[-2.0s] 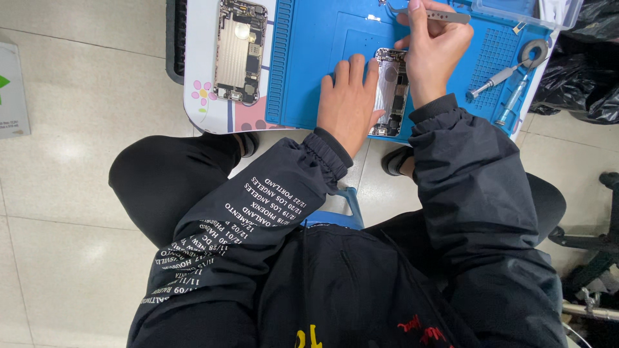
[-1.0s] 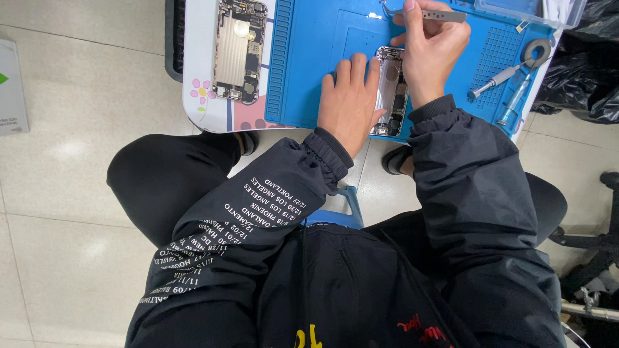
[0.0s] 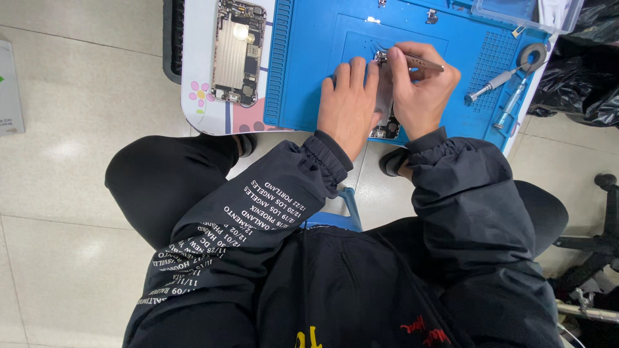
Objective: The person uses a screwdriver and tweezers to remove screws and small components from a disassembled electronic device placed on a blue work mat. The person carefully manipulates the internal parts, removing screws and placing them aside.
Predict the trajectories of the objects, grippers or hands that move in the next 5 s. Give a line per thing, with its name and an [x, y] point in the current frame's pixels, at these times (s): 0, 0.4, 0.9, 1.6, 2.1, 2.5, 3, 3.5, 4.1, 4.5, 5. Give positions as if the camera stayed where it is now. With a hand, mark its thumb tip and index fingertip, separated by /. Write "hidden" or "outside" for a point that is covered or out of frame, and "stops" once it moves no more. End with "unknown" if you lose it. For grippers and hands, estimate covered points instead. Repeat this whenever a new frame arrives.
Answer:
curved metal tweezers: [408, 59] [405, 58] [403, 58] [404, 58] [418, 46] [426, 18] [422, 18] [422, 18] [410, 59] stops
right hand: [394, 55]/[397, 45] [390, 54]/[390, 45] [388, 55]/[391, 45] [388, 53]/[392, 45] [401, 39]/[401, 31] [412, 16]/[414, 5] [407, 13]/[408, 4] [408, 8]/[404, 5] [397, 48]/[396, 46] [394, 54]/[399, 45] [393, 52]/[396, 45]

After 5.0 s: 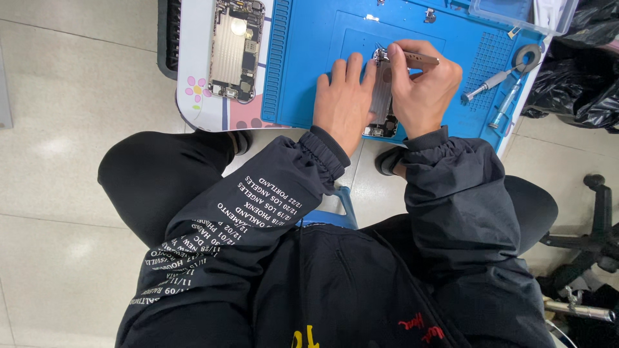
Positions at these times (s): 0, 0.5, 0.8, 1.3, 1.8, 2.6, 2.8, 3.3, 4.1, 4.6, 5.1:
curved metal tweezers: [406, 56] [406, 53] [418, 45] [416, 45] [425, 40] [418, 21] [417, 22] [418, 23] [420, 24] [399, 50] [399, 50]
right hand: [391, 50]/[395, 43] [390, 48]/[392, 40] [399, 43]/[401, 36] [397, 43]/[398, 38] [407, 37]/[406, 28] [406, 13]/[403, 10] [405, 13]/[402, 10] [407, 12]/[404, 11] [409, 14]/[405, 14] [383, 48]/[387, 37] [383, 47]/[386, 37]

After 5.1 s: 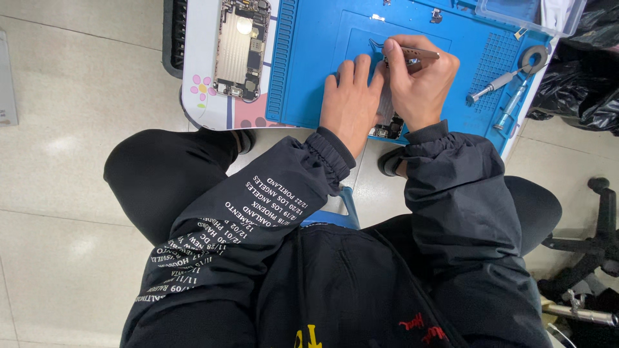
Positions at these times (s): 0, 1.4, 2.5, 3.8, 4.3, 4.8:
curved metal tweezers: [404, 51] [405, 50] [405, 51] [417, 11] stops
right hand: [389, 48]/[391, 38] [390, 46]/[391, 38] [389, 48]/[391, 38] [403, 1]/[397, 4] stops

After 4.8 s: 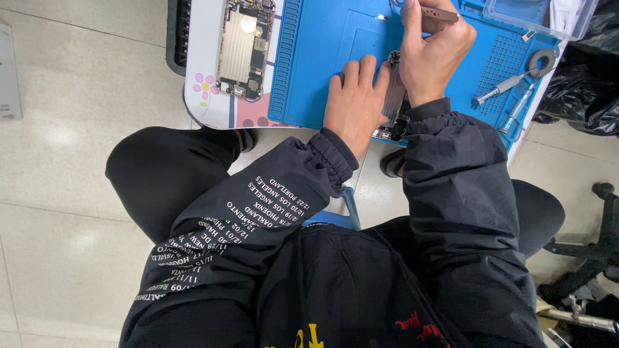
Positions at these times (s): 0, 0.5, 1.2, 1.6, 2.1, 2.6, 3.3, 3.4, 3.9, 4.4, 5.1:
curved metal tweezers: [424, 11] [415, 52] [407, 59] [406, 59] [409, 59] [409, 60] [428, 20] [426, 18] [423, 12] stops
right hand: [411, 2]/[406, 0] [397, 47]/[400, 37] [392, 55]/[394, 44] [390, 56]/[392, 47] [394, 53]/[394, 47] [396, 50]/[393, 50] [415, 8]/[409, 5] [411, 10]/outside [410, 2]/[406, 1] [406, 9]/outside [406, 7]/outside

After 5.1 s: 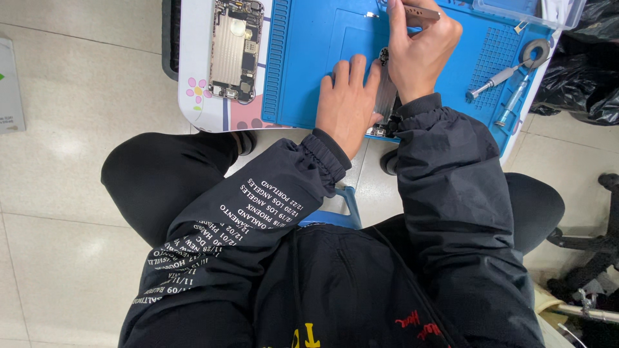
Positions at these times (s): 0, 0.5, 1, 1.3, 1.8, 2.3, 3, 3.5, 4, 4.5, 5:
curved metal tweezers: [406, 10] [410, 13] [428, 16] [487, 49] [508, 114] [491, 114] [461, 111] stops
blue precision screwdriver: [514, 100] [514, 100] [514, 100] [514, 100] [514, 100] [514, 100] [514, 100] [516, 96] [519, 92] [528, 51] [424, 42]
left hand: [376, 116]/[371, 66] [376, 116]/[372, 64] [376, 114]/[374, 62] [377, 115]/[372, 63] [386, 111]/[387, 50] [381, 95]/[384, 58] [385, 101]/[384, 60] [384, 102]/[382, 57] [386, 102]/[384, 54] stops
right hand: [392, 3]/outside [399, 5]/[397, 0] [414, 8]/[411, 5] [451, 33]/[459, 12] [458, 95]/[455, 80] [440, 112]/[440, 88] [476, 86]/[474, 80] [495, 83]/[507, 73] [508, 104]/[524, 95] [530, 38]/[527, 46] [415, 43]/[421, 33]

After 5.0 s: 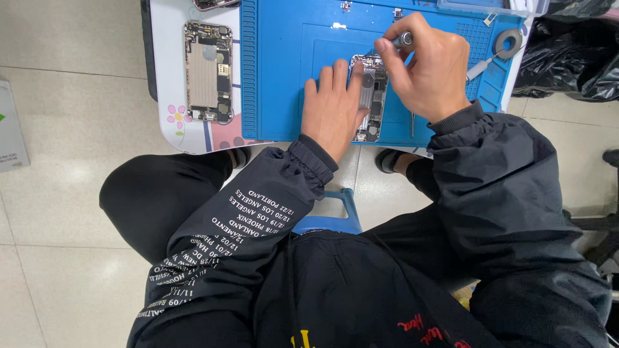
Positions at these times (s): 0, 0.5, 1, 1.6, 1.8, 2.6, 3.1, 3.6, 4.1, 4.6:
blue precision screwdriver: [389, 45] [387, 46] [383, 49] hidden hidden [382, 48] [385, 44] [383, 44] [383, 46] [419, 33]
left hand: [367, 109]/[355, 63] [367, 109]/[355, 65] [368, 108]/[356, 63] [365, 106]/[356, 74] [366, 107]/[358, 74] [366, 108]/[355, 82] [366, 108]/[356, 74] [366, 109]/[354, 80] [366, 109]/[358, 74] [365, 77]/[360, 61]
right hand: [380, 47]/[386, 37] [376, 46]/[384, 39] [368, 43]/[379, 35] [369, 30]/[367, 15] [369, 32]/[366, 18] [370, 37]/[369, 20] [368, 35]/[370, 15] [362, 43]/[374, 22] [371, 43]/[374, 25] [410, 26]/[429, 12]

